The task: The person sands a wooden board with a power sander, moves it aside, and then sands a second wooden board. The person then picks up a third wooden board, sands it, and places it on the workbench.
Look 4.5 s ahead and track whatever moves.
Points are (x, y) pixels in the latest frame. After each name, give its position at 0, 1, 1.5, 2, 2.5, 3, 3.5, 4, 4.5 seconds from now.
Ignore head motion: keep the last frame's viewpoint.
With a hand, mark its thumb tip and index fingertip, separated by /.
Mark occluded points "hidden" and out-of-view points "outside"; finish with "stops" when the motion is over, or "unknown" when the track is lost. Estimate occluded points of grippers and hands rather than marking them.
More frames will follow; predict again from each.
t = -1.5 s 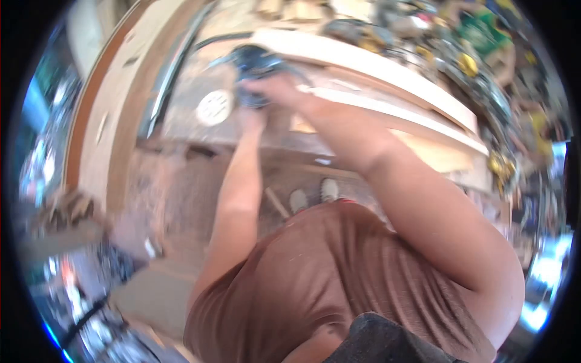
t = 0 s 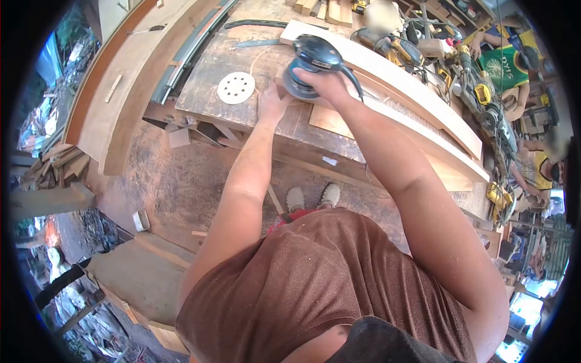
blue and black orbital sander: (311, 66) (395, 102) (358, 84) (290, 61) (356, 81) (418, 113) (349, 82) (293, 61) (347, 79)
left hand: (293, 92)/(272, 77) (297, 92)/(279, 80) (296, 92)/(274, 78) (296, 91)/(284, 79) (296, 92)/(278, 79) (298, 91)/(279, 79) (297, 92)/(279, 81) (295, 91)/(284, 82) (296, 92)/(279, 81)
right hand: (296, 67)/(297, 62) (381, 100)/(388, 92) (341, 86)/(349, 77) (276, 67)/(279, 63) (339, 82)/(344, 76) (407, 109)/(413, 104) (333, 85)/(338, 75) (279, 69)/(285, 61) (332, 82)/(334, 74)

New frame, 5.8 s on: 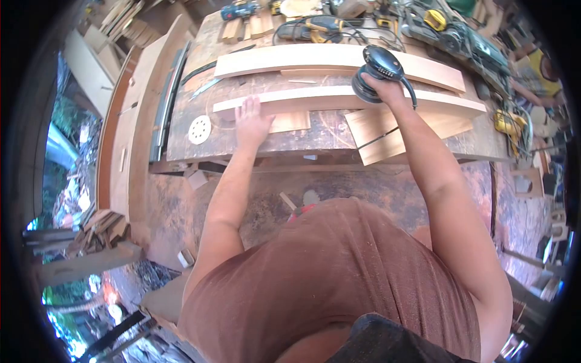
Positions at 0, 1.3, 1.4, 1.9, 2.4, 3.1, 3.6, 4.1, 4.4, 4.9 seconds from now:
blue and black orbital sander: (377, 74) (214, 92) (219, 91) (263, 84) (326, 76) (406, 79) (432, 86) (423, 86) (376, 80) (262, 87)
left hand: (274, 115)/(255, 94) (230, 109)/(216, 87) (234, 108)/(220, 84) (275, 104)/(263, 74) (337, 98)/(325, 67) (413, 99)/(403, 69) (439, 103)/(427, 72) (326, 103)/(315, 82) (239, 111)/(224, 94) (237, 117)/(226, 110)
right hand: (360, 75)/(368, 66) (204, 105)/(212, 94) (209, 107)/(219, 93) (353, 150)/(381, 145) (426, 181)/(448, 184) (443, 138)/(444, 135) (423, 68)/(424, 53) (418, 66)/(419, 52) (368, 62)/(365, 47) (250, 77)/(247, 63)

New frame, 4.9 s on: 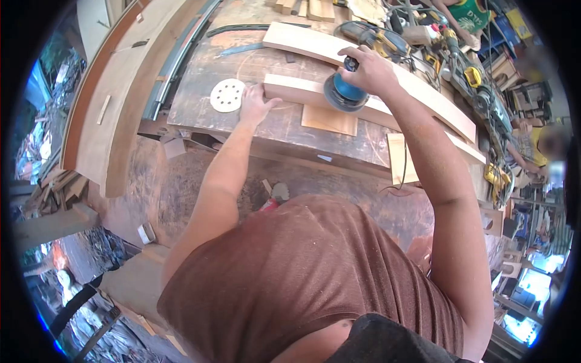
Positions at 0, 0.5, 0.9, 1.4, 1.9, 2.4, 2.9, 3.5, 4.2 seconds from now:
blue and black orbital sander: (350, 85) (271, 70) (277, 73) (321, 78) (368, 89) (402, 105) (425, 117) (440, 126) (350, 89)
right hand: (344, 69)/(341, 51) (258, 55)/(255, 39) (265, 55)/(263, 38) (314, 62)/(315, 44) (368, 70)/(372, 53) (405, 85)/(412, 71) (432, 98)/(439, 86) (449, 109)/(455, 101) (349, 69)/(351, 52)

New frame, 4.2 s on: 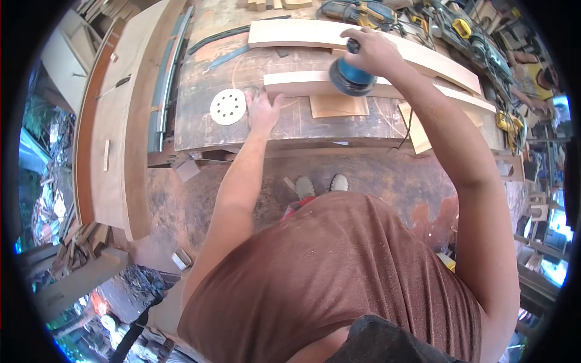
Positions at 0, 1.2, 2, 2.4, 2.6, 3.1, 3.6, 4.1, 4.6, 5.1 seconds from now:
blue and black orbital sander: (354, 70) (388, 71) (479, 97) (495, 105) (499, 105) (488, 101) (454, 88) (384, 72) (300, 69) (298, 68)
left hand: (284, 94)/(266, 83) (436, 149)/(435, 130) (480, 169)/(480, 158) (461, 92)/(453, 82) (457, 91)/(445, 86) (448, 87)/(435, 85) (364, 73)/(350, 73) (248, 84)/(245, 85) (266, 98)/(262, 85) (267, 99)/(266, 85)
right hand: (347, 50)/(344, 32) (383, 51)/(385, 37) (481, 84)/(481, 73) (496, 92)/(499, 81) (501, 93)/(503, 84) (490, 90)/(491, 79) (452, 75)/(452, 60) (377, 61)/(369, 41) (287, 57)/(276, 39) (281, 57)/(271, 36)

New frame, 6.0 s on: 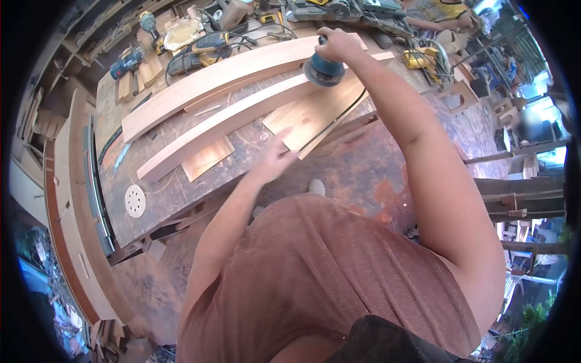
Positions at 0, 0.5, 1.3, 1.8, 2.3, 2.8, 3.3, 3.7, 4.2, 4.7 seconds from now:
blue and black orbital sander: (326, 64) (370, 51) (408, 53) (461, 107) (451, 126) (445, 100) (410, 64) (385, 64) (349, 72) (287, 90)
long narrow pale wooden board: (258, 104) (258, 104) (260, 98) (264, 105) (260, 109) (251, 107) (243, 117) (249, 115) (251, 118) (256, 112)
left hand: (296, 152)/(286, 125) (386, 140)/(386, 122) (315, 85)/(303, 71) (310, 75)/(295, 79) (306, 117)/(293, 84) (277, 106)/(271, 96) (287, 106)/(271, 97) (287, 106)/(269, 99) (285, 107)/(270, 94) (216, 142)/(203, 130)
right hand: (319, 45)/(319, 29) (366, 34)/(365, 23) (406, 37)/(406, 29) (469, 106)/(476, 100) (459, 126)/(466, 119) (455, 95)/(460, 87) (414, 49)/(415, 38) (381, 45)/(381, 33) (342, 53)/(340, 41) (273, 71)/(274, 57)

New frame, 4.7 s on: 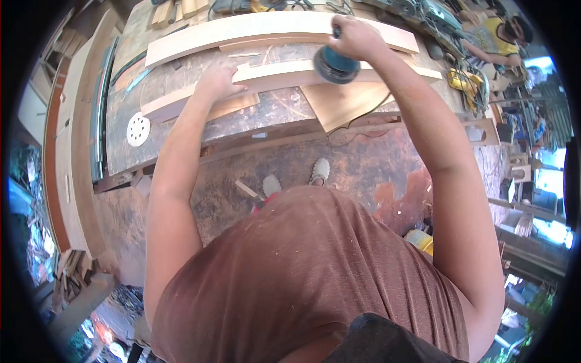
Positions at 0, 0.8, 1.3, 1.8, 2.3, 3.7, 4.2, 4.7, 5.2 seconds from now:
blue and black orbital sander: (339, 58) (320, 53) (354, 54) (381, 57) (409, 62) (324, 51) (389, 55) (429, 66) (433, 66)
left hand: (245, 87)/(235, 71) (249, 87)/(234, 74) (250, 87)/(236, 76) (250, 86)/(236, 73) (252, 86)/(237, 73) (341, 62)/(321, 41) (399, 65)/(382, 50) (435, 73)/(420, 50) (323, 75)/(308, 60)
right hand: (332, 35)/(335, 22) (311, 30)/(316, 16) (352, 33)/(357, 24) (381, 34)/(387, 23) (413, 41)/(419, 33) (322, 40)/(318, 25) (393, 46)/(387, 32) (427, 49)/(426, 33) (436, 50)/(436, 40)

